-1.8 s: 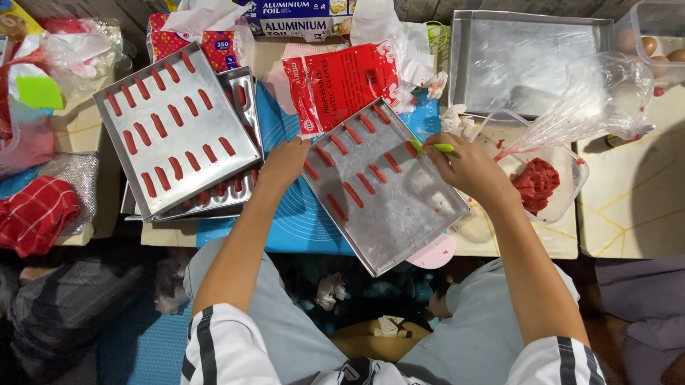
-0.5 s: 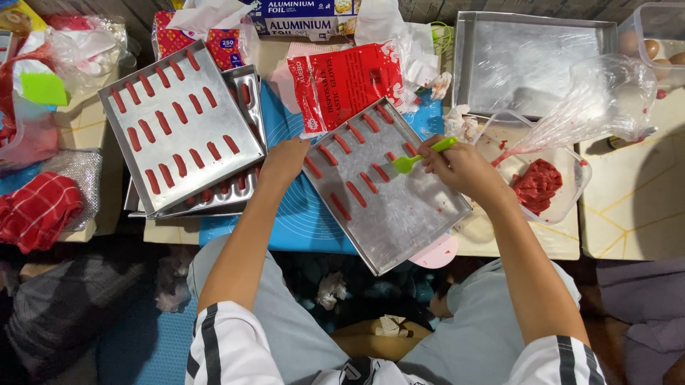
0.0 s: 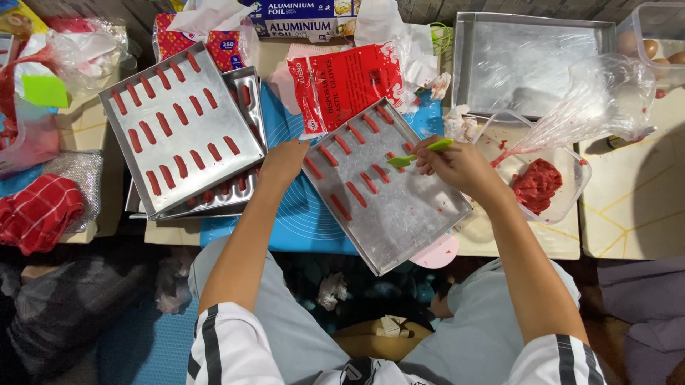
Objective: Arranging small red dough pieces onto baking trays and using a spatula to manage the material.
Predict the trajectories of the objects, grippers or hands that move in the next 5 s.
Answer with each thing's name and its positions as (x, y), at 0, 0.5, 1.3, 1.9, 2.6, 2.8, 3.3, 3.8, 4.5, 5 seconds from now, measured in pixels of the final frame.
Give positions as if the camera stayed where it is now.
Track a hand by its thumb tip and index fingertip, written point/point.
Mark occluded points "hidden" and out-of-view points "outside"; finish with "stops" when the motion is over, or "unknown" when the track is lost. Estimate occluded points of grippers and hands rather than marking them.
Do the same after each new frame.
green silicone spatula: (418, 154) (430, 162) (408, 178) (406, 161) (388, 166) (385, 172) (403, 180) (394, 195) (379, 202) (378, 203)
right hand: (425, 153)/(418, 154) (430, 162)/(428, 163) (406, 184)/(405, 179) (406, 172)/(399, 162) (390, 176)/(384, 166) (387, 182)/(380, 174) (404, 178)/(400, 180) (393, 193)/(396, 199) (377, 202)/(381, 203) (375, 203)/(380, 203)

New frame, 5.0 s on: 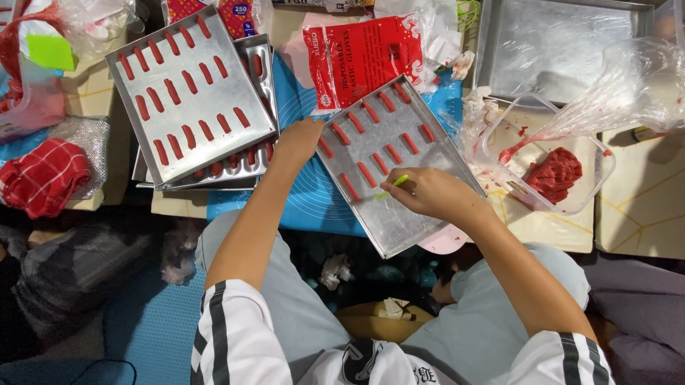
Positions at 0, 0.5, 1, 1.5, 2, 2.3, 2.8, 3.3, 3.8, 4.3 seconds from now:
green silicone spatula: (393, 186) (381, 205) (367, 221) (378, 236) (434, 215) (652, 117) (627, 164) (637, 169) (614, 179) (610, 171)
left hand: (307, 137)/(317, 131) (308, 137)/(318, 131) (308, 136)/(316, 130) (307, 137)/(316, 129) (307, 139)/(315, 125) (310, 140)/(317, 130) (323, 147)/(328, 130) (325, 154)/(331, 136) (391, 153)/(403, 136) (533, 133)/(549, 104)
right hand: (391, 187)/(395, 187) (384, 204)/(387, 203) (373, 211)/(376, 207) (376, 214)/(380, 209) (436, 183)/(435, 188) outside/(663, 107) (618, 161)/(620, 155) (632, 183)/(633, 175) (629, 201)/(632, 190) (618, 191)/(623, 184)

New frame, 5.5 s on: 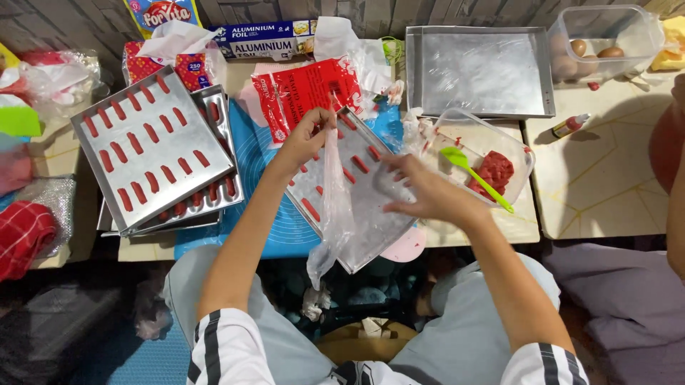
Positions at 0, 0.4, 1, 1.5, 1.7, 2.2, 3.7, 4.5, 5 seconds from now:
green silicone spatula: (476, 178) (476, 178) (476, 178) (476, 178) (476, 178) (476, 178) (480, 152) (534, 156) (529, 155)
clear plastic piping bag: (335, 198) (345, 192) (388, 139) (399, 139) (398, 143) (392, 151) (388, 167) (407, 172) (407, 172)
left hand: (329, 131)/(335, 125) (329, 120)/(332, 120) (401, 187)/(384, 123) (383, 155)/(385, 154) (373, 135)/(377, 131) (378, 146)/(379, 142) (378, 154)/(384, 132) (421, 155)/(421, 129) (421, 159)/(430, 132)
right hand: (389, 205)/(388, 155) (345, 230)/(361, 157) (400, 158)/(400, 150) (425, 147)/(434, 136) (403, 158)/(412, 133) (407, 150)/(402, 142) (521, 173)/(521, 171) (538, 159)/(551, 161) (524, 159)/(540, 163)

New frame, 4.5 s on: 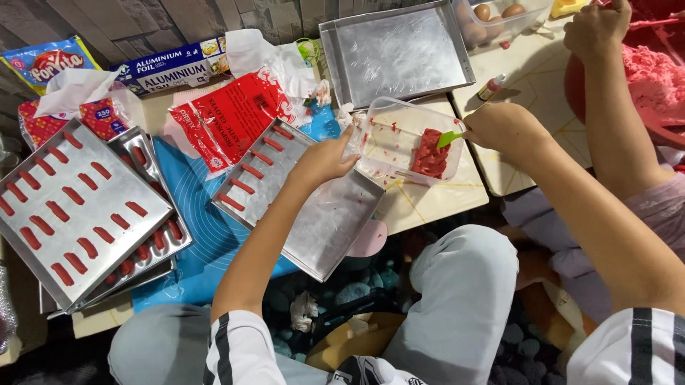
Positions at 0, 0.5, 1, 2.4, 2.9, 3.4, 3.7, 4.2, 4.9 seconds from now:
green silicone spatula: (457, 136) (454, 135) (453, 140) (451, 153) (455, 149) (451, 157) (453, 168) (448, 169) (439, 164)
clear plastic dough container: (412, 141) (412, 142) (411, 148) (413, 151) (413, 151) (410, 156) (412, 154) stops
lump of red dough: (428, 153) (428, 153) (428, 153) (426, 159) (424, 160) (422, 164) (423, 161) (421, 162) (411, 154)
left hand: (354, 158)/(348, 131) (359, 159)/(361, 129) (362, 164)/(368, 123) (362, 171)/(369, 131) (363, 172)/(372, 134) (358, 172)/(366, 131) (359, 170)/(367, 130) (361, 172)/(369, 134) (362, 173)/(371, 135)
right hand: (466, 132)/(479, 130) (456, 134)/(472, 133) (459, 140)/(472, 142) (471, 148)/(474, 155) (458, 153)/(459, 152) (471, 153)/(475, 150) (464, 168)/(479, 167) (463, 171)/(472, 175) (444, 167)/(450, 167)

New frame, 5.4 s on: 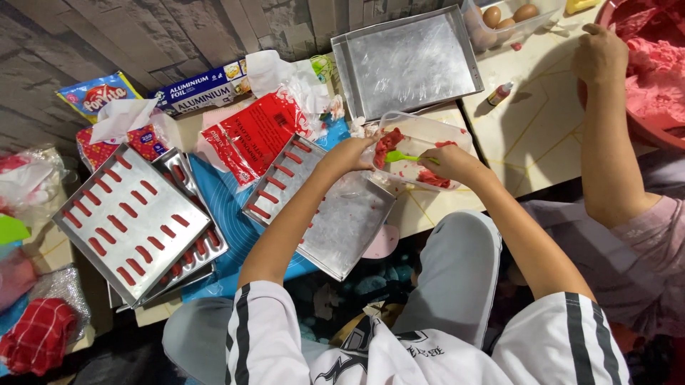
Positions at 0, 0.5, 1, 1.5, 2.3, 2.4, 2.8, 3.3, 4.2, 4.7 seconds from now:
green silicone spatula: (413, 158) (442, 154) (402, 154) (406, 171) (325, 233) (324, 241) (415, 171) (394, 203) stops
clear plastic piping bag: (351, 182) (345, 176) (360, 181) (326, 171) (322, 211) (325, 207) (332, 211) (323, 214) (314, 189) (318, 168)
lump of red dough: (386, 147) (388, 152) (385, 148) (386, 158) (316, 203) (320, 209) (318, 214) (318, 219) (318, 199) (314, 187)
left hand: (373, 173)/(380, 136) (350, 159)/(351, 137) (373, 159)/(376, 146) (307, 159)/(304, 131) (296, 184)/(318, 167) (303, 186)/(325, 172) (298, 188)/(318, 170) (295, 197)/(318, 181) (277, 176)/(302, 155) (279, 151)/(296, 149)
right hand: (424, 164)/(424, 159) (457, 158)/(458, 155) (414, 158)/(404, 148) (408, 176)/(402, 146) (348, 217)/(337, 192) (351, 219)/(333, 186) (423, 171)/(419, 155) (341, 205)/(334, 177) (352, 179)/(343, 166) (354, 149)/(343, 138)

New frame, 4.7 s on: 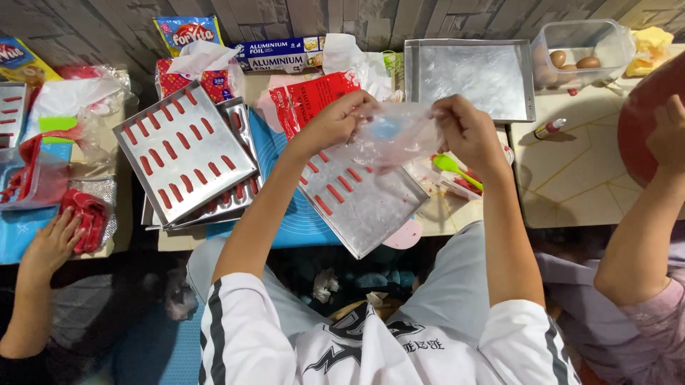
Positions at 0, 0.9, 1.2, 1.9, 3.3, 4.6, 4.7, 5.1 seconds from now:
clear plastic piping bag: (394, 135) (399, 193) (402, 190) (386, 210) (391, 222) (401, 226) (400, 225) (387, 203)
metal baking tray with two rows of dough strips: (356, 187) (356, 187) (356, 187) (356, 187) (356, 187) (359, 176) (356, 168) (361, 147)
lump of red dough: (392, 147) (405, 151) (408, 152) (391, 175) (397, 188) (384, 200) (382, 199) (367, 189)
red disposable gloves packet: (314, 102) (314, 102) (314, 102) (314, 102) (314, 102) (314, 102) (315, 98) (323, 78)
left hand: (364, 109)/(379, 112) (380, 230)/(384, 240) (350, 227)/(355, 205) (402, 173)/(404, 185) (406, 178)/(411, 185) (357, 237)/(358, 234) (352, 229)/(352, 226) (352, 204)/(352, 210)
right hand: (434, 126)/(426, 113) (415, 152)/(397, 163) (416, 163)/(401, 185) (382, 197)/(383, 221) (406, 183)/(384, 196) (377, 201)/(380, 204) (374, 203)/(378, 201) (361, 192)/(376, 191)

